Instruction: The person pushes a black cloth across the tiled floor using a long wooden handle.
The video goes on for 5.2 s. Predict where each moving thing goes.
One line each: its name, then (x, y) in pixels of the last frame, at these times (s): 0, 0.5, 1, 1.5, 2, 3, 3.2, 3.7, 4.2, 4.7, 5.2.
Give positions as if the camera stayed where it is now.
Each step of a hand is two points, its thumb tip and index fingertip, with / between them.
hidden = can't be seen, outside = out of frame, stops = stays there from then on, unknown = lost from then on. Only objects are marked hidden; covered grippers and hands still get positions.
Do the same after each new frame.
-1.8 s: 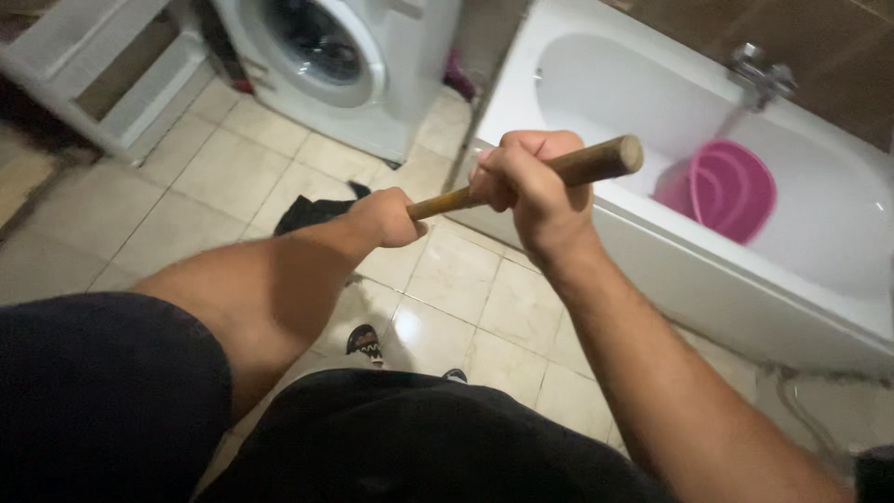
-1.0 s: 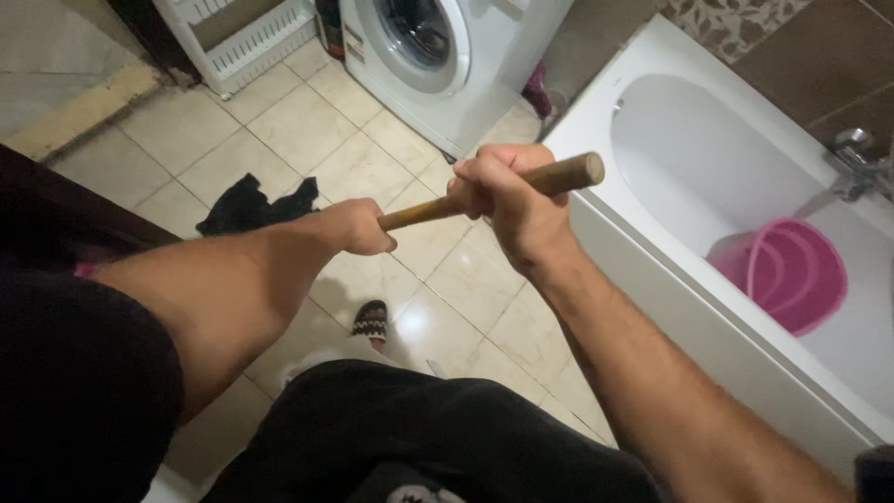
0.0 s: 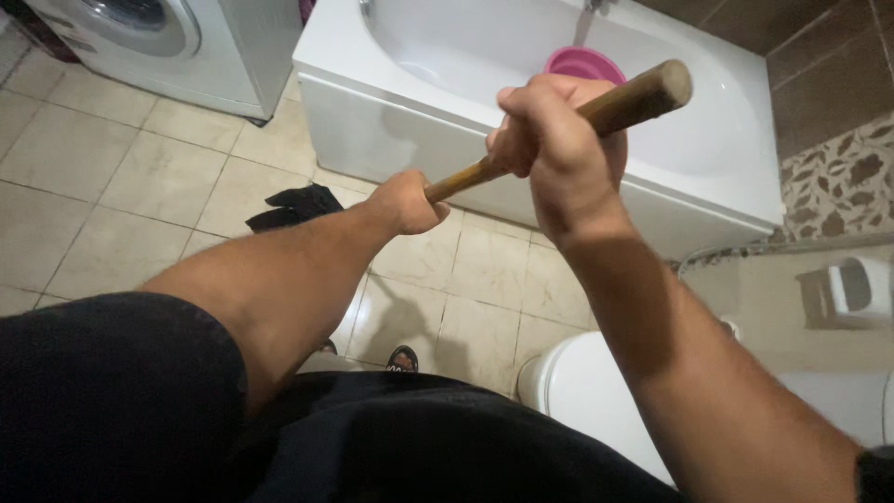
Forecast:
long wooden mop handle: (455, 183) (349, 205) (252, 241) (366, 235) (597, 220) (314, 240) (253, 263) (291, 256) (569, 212) (692, 244) (439, 250)
black floor cloth: (298, 211) (208, 227) (52, 287) (143, 294) (456, 235) (147, 292) (71, 326) (94, 327) (449, 199) (556, 224) (306, 267)
left hand: (442, 211)/(427, 213) (345, 232)/(334, 228) (256, 276)/(238, 272) (356, 263)/(340, 261) (562, 235)/(555, 226) (314, 268)/(294, 263) (254, 295)/(238, 291) (286, 285)/(276, 282) (535, 226)/(526, 220) (638, 264)/(621, 245) (421, 270)/(405, 261)
right hand: (514, 91)/(522, 144) (386, 131)/(402, 172) (275, 155)/(295, 182) (417, 152)/(441, 192) (714, 168)/(728, 225) (342, 162)/(359, 201) (265, 189)/(285, 223) (312, 189)/(328, 223) (648, 187)/(655, 233) (868, 192)/(873, 246) (508, 191)/(514, 236)

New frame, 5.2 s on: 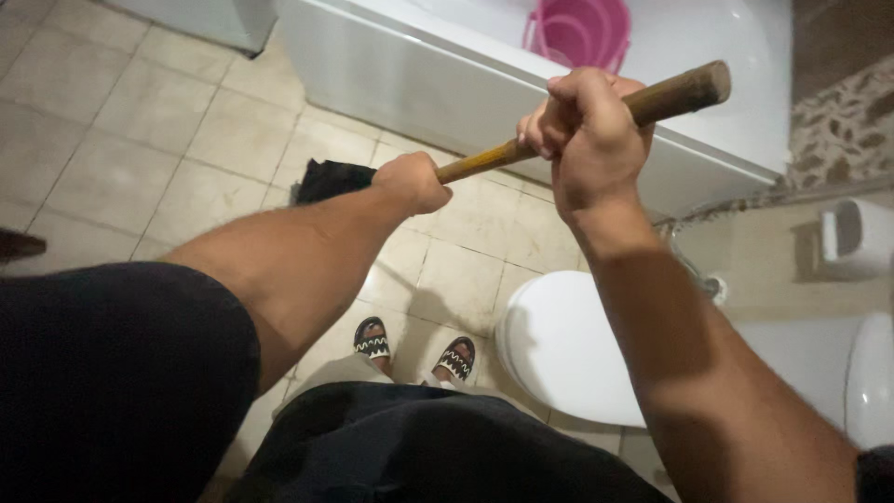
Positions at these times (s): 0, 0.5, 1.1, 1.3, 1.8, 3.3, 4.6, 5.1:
long wooden mop handle: (472, 165) (324, 216) (520, 204) (595, 202) (659, 219) (628, 246) (595, 248) (527, 235)
black floor cloth: (332, 183) (150, 249) (347, 256) (445, 253) (522, 241) (455, 314) (495, 266) (442, 236)
left hand: (445, 196)/(427, 188) (311, 248)/(299, 238) (480, 218)/(469, 225) (546, 217)/(535, 219) (603, 232)/(592, 227) (563, 253)/(552, 256) (547, 262)/(529, 252) (500, 251)/(480, 241)
right hand: (566, 79)/(573, 128) (361, 139)/(370, 168) (622, 142)/(640, 192) (729, 149)/(747, 199) (816, 170)/(827, 214) (803, 190)/(810, 241) (729, 228)/(732, 269) (603, 224)/(621, 260)

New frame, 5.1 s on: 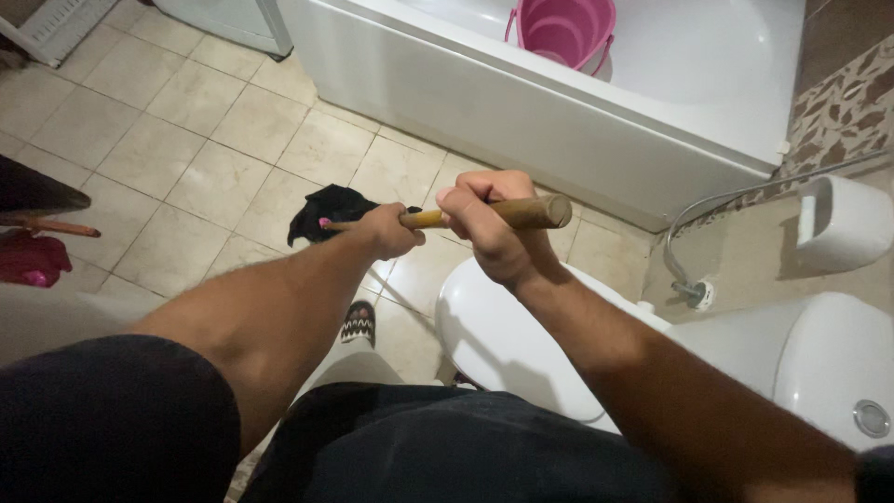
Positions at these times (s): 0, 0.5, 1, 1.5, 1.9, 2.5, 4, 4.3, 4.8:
long wooden mop handle: (425, 219) (422, 158) (499, 159) (688, 191) (786, 219) (544, 181) (82, 111) (14, 83) outside
black floor cloth: (332, 215) (297, 188) (366, 161) (555, 165) (655, 177) (453, 150) outside outside outside
left hand: (422, 240)/(406, 231) (409, 185)/(400, 190) (470, 181)/(467, 179) (633, 206)/(622, 206) (708, 235)/(706, 229) (504, 196)/(503, 190) (122, 133)/(124, 133) (72, 119)/(68, 111) (8, 75)/(6, 77)
right hand: (445, 197)/(470, 237) (464, 65)/(470, 111) (570, 91)/(571, 138) (848, 146)/(843, 200) outside (635, 145)/(637, 195) outside/(23, 97) outside outside

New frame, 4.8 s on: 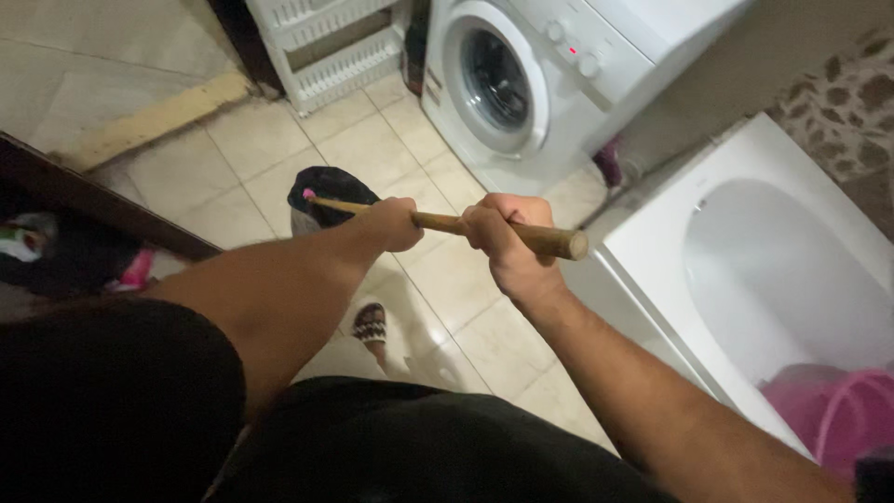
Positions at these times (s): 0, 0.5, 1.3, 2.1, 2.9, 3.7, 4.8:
long wooden mop handle: (437, 222) (405, 212) (497, 276) (616, 291) (531, 146) (571, 235) (644, 295)
black floor cloth: (328, 196) (301, 187) (349, 247) (520, 233) (464, 63) (472, 146) (570, 209)
left hand: (416, 229)/(410, 223) (395, 221)/(375, 215) (470, 277)/(457, 274) (574, 284)/(562, 276) (525, 179)/(516, 159) (534, 241)/(526, 229) (593, 289)/(589, 283)
right hand: (477, 214)/(475, 243) (439, 198)/(447, 229) (561, 273)/(568, 319) (719, 328)/(690, 353) (544, 159)/(567, 184) (656, 245)/(640, 274) (762, 321)/(728, 346)

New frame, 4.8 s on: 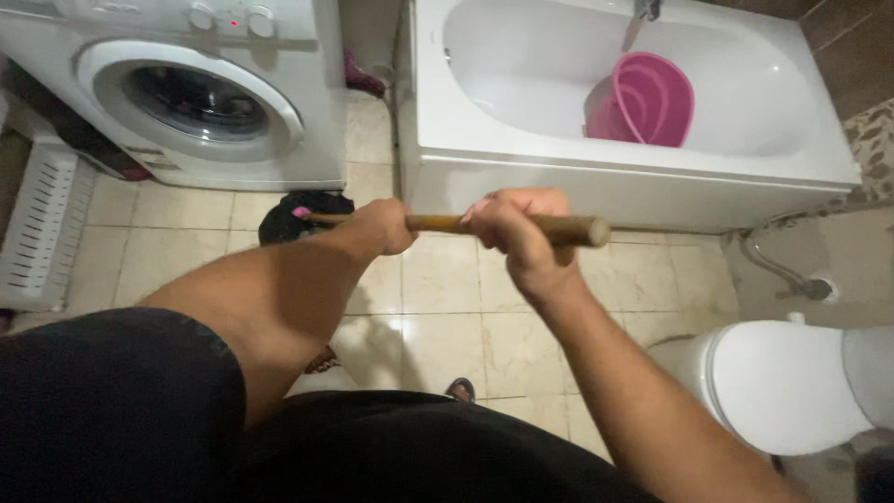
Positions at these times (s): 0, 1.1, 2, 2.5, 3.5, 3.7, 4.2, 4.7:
long wooden mop handle: (433, 224) (354, 237) (533, 276) (433, 292) (271, 375) (319, 327) (493, 254) (448, 272)
black floor cloth: (303, 218) (173, 275) (386, 311) (296, 338) outside (158, 472) (368, 328) (328, 339)
left hand: (413, 236)/(409, 231) (329, 258)/(323, 262) (504, 275)/(489, 276) (417, 299)/(399, 289) (277, 385)/(268, 387) (325, 330)/(320, 332) (479, 259)/(464, 256) (435, 276)/(420, 270)
right hand: (491, 201)/(490, 243) (401, 200)/(414, 232) (635, 271)/(661, 323) (494, 287)/(518, 326) (263, 372)/(285, 396) (326, 324)/(365, 349) (554, 242)/(599, 280) (509, 255)/(545, 292)

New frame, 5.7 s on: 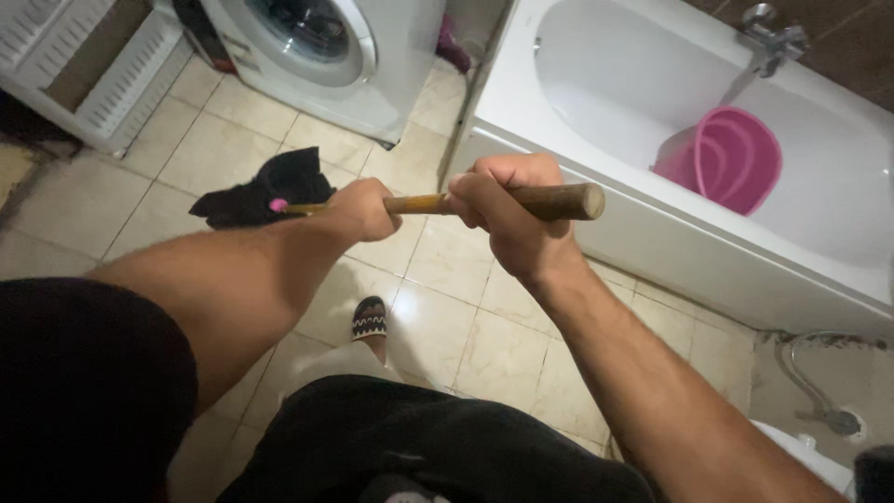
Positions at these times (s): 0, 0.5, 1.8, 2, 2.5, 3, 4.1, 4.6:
long wooden mop handle: (416, 204) (609, 278) (534, 252) (488, 238) (454, 266) (602, 294) (505, 284) (427, 318)
black floor cloth: (271, 193) (457, 274) (440, 216) (385, 197) (268, 287) (437, 325) (341, 328) (263, 372)
left hand: (394, 222)/(387, 220) (560, 287)/(551, 269) (489, 257)/(483, 245) (446, 243)/(443, 233) (416, 288)/(396, 277) (551, 294)/(540, 290) (469, 302)/(444, 290) (404, 337)/(386, 326)
right hand: (460, 182)/(482, 226) (767, 262)/(760, 322) (604, 270)/(632, 312) (553, 248)/(579, 289) (534, 222)/(558, 254) (748, 290)/(762, 344) (609, 234)/(620, 276) (493, 272)/(516, 309)

